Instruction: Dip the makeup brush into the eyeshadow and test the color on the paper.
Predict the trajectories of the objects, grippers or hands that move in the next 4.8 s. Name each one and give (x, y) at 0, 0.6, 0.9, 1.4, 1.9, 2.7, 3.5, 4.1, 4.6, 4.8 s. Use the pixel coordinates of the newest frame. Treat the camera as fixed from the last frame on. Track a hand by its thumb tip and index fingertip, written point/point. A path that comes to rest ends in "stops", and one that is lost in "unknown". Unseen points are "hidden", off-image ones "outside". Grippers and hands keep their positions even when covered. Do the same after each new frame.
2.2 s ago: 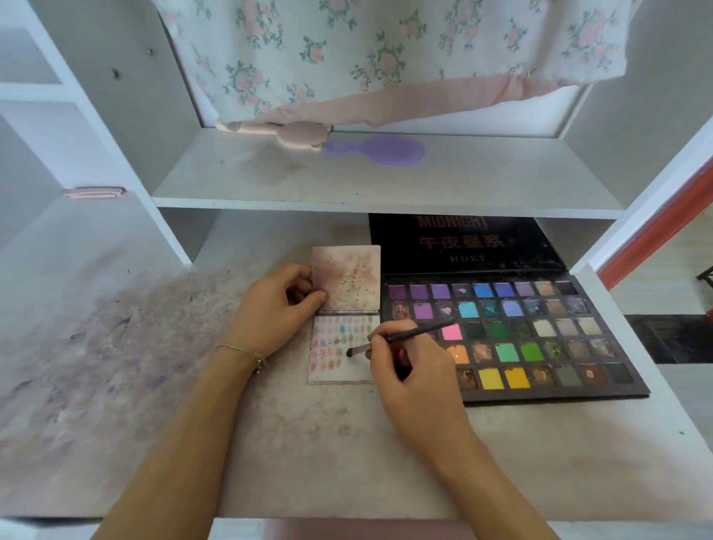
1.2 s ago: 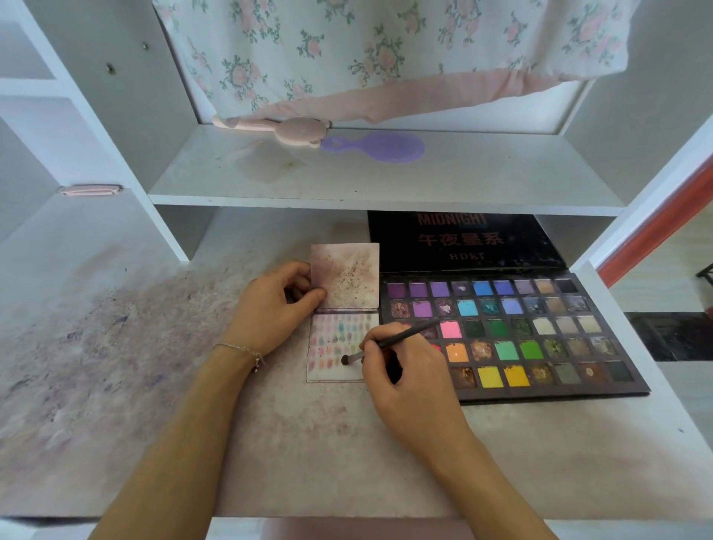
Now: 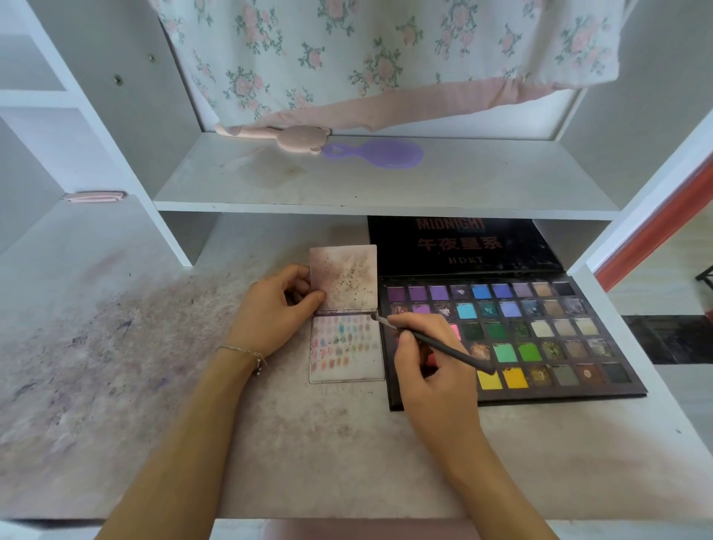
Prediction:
black makeup brush: (432, 343) (603, 368) (637, 384) (622, 382) (621, 378) (444, 351) (409, 353) (408, 352) (419, 346) (447, 342)
right hand: (400, 330)/(383, 317) (542, 347)/(536, 343) (571, 357)/(569, 358) (564, 367)/(567, 381) (563, 362)/(567, 378) (400, 345)/(408, 351) (377, 348)/(383, 359) (377, 346)/(383, 359) (393, 337)/(378, 332) (421, 331)/(406, 314)

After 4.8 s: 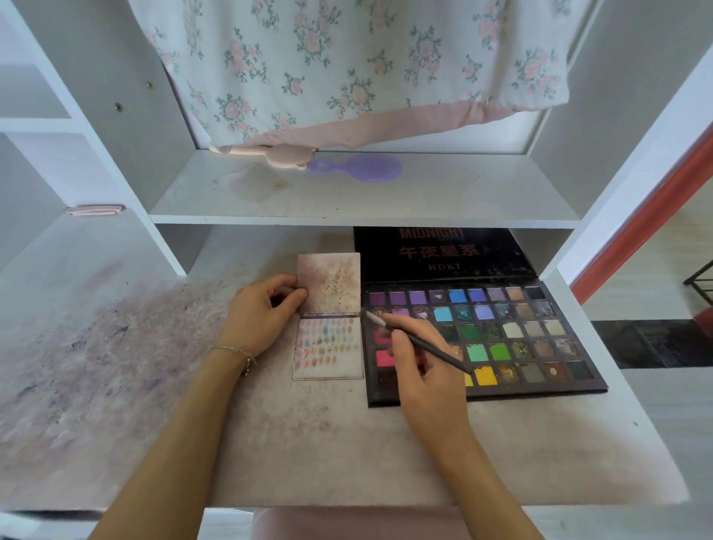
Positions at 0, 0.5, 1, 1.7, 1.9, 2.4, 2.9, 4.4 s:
black makeup brush: (418, 341) (593, 354) (600, 354) (582, 354) (511, 346) (393, 349) (390, 350) (472, 356)
right hand: (394, 331)/(380, 316) (554, 340)/(543, 344) (567, 347)/(557, 366) (540, 344)/(533, 357) (475, 340)/(467, 341) (364, 345)/(365, 352) (360, 348)/(363, 357) (440, 338)/(431, 328)

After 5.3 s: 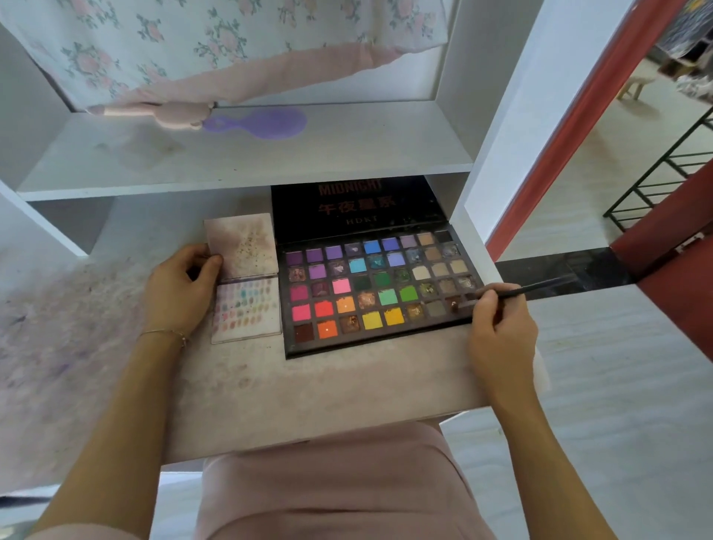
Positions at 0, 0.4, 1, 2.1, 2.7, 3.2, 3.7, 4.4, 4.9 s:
black makeup brush: (513, 292) (514, 294) (394, 292) (300, 302) (300, 303) (327, 296) (481, 301) (532, 299) (497, 298)
right hand: (484, 290)/(475, 300) (482, 291)/(475, 302) (362, 292)/(349, 299) (272, 307)/(271, 308) (272, 309)/(272, 310) (298, 289)/(287, 281) (446, 294)/(440, 288) (500, 292)/(491, 295) (459, 294)/(454, 293)

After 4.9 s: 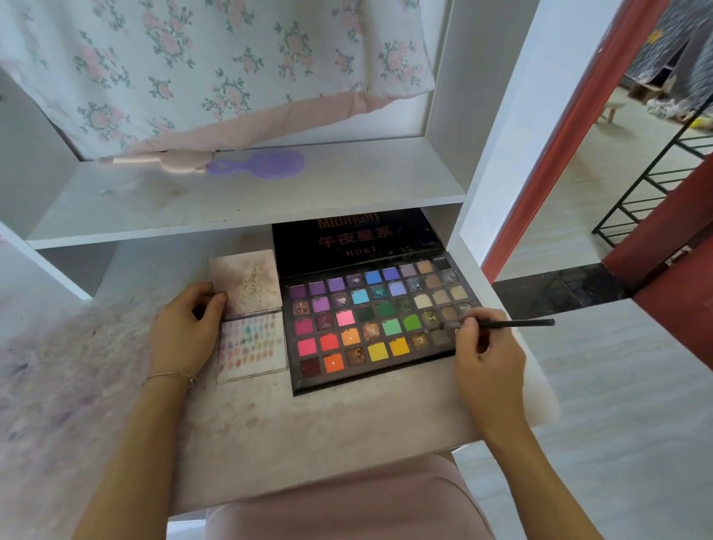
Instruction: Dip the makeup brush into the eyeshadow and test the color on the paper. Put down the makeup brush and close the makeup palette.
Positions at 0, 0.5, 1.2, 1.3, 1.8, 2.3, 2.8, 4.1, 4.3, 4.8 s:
black makeup brush: (499, 324) (338, 333) (316, 340) (315, 339) (314, 341) (331, 332) (350, 322) (203, 310) stops
large black eyeshadow palette: (379, 302) (379, 302) (379, 302) (379, 302) (379, 302) (379, 302) (379, 302) (379, 302) (377, 300) (350, 353)
small folding paper swatch pad: (250, 316) (250, 316) (250, 316) (250, 316) (250, 316) (250, 316) (245, 344) (167, 325) (165, 321) (158, 323)
left hand: (219, 293)/(220, 285) (220, 292)/(219, 286) (221, 291)/(223, 284) (220, 291)/(224, 283) (220, 292)/(223, 285) (220, 291)/(223, 284) (199, 287)/(230, 309) (152, 333)/(162, 301) (143, 330)/(160, 299) (143, 322)/(158, 305)
right hand: (461, 321)/(456, 321) (305, 338)/(301, 344) (289, 344)/(289, 350) (287, 342)/(288, 348) (288, 344)/(288, 348) (299, 330)/(294, 335) (322, 317)/(308, 325) (240, 282)/(242, 268) (287, 282)/(293, 260) (260, 348)/(262, 314)

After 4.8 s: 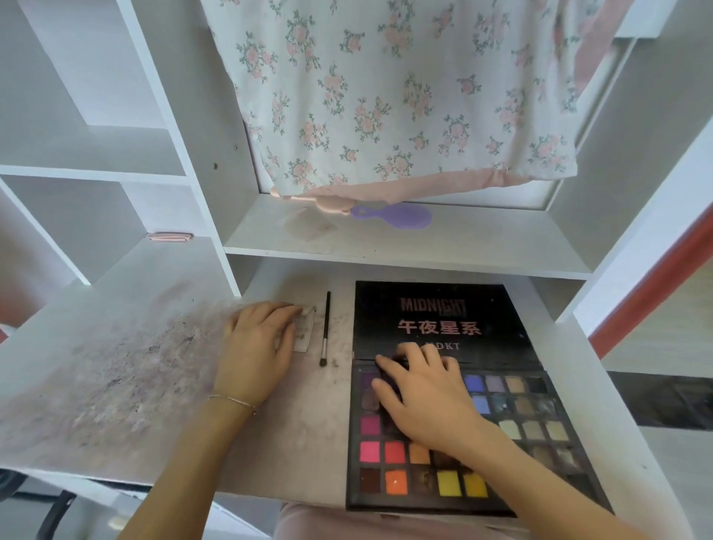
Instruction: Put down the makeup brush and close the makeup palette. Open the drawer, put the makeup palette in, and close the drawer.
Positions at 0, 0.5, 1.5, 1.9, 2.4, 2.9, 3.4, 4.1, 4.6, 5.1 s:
large black eyeshadow palette: (459, 401) (444, 432) (431, 432) (443, 385) (438, 397) (432, 344) stops
small folding paper swatch pad: (297, 330) (287, 315) stops
white drawer with brass knob: hidden hidden hidden hidden (393, 518) (393, 518) (377, 524) (383, 513) outside outside
left hand: (289, 326)/(298, 315) (378, 380)/(376, 343) (363, 329)/(339, 284) (348, 289)/(345, 275) (348, 422)/(356, 399) (363, 372)/(364, 349) outside (391, 517)/outside outside outside
right hand: (372, 373)/(374, 343) (470, 341)/(476, 320) (519, 320)/(521, 312) (541, 292)/(538, 291) (512, 446)/(509, 399) (494, 382)/(491, 347) (458, 419)/(455, 378) (462, 420)/(454, 385) (464, 423)/(455, 387) (464, 431)/(466, 395)

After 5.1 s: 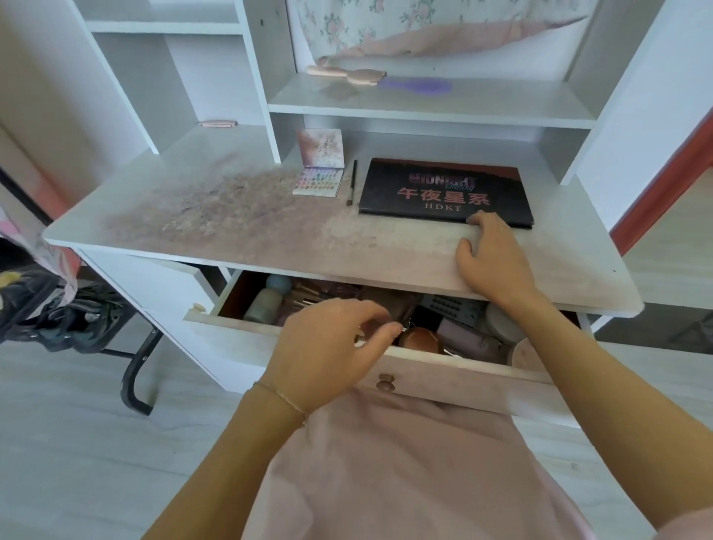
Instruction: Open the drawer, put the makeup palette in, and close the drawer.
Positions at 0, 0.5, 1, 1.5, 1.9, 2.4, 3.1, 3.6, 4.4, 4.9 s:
large black eyeshadow palette: (444, 193) (441, 194) (438, 221) (435, 243) (440, 264) (438, 294) (320, 317) (305, 333) (385, 310) (379, 301)
left hand: (400, 320)/(395, 319) (400, 209)/(385, 183) (398, 251)/(387, 229) (391, 229)/(360, 207) (393, 251)/(348, 221) (379, 267)/(343, 249) (210, 278)/(225, 289) (194, 290)/(204, 319) (332, 300)/(324, 283) (356, 342)/(325, 292)
right hand: (461, 238)/(466, 216) (490, 210)/(498, 190) (487, 244)/(495, 227) (439, 210)/(449, 180) (441, 214)/(453, 210) (441, 239)/(450, 224) (311, 264)/(304, 249) (267, 312)/(258, 289) (371, 316)/(365, 304) (397, 351)/(401, 308)

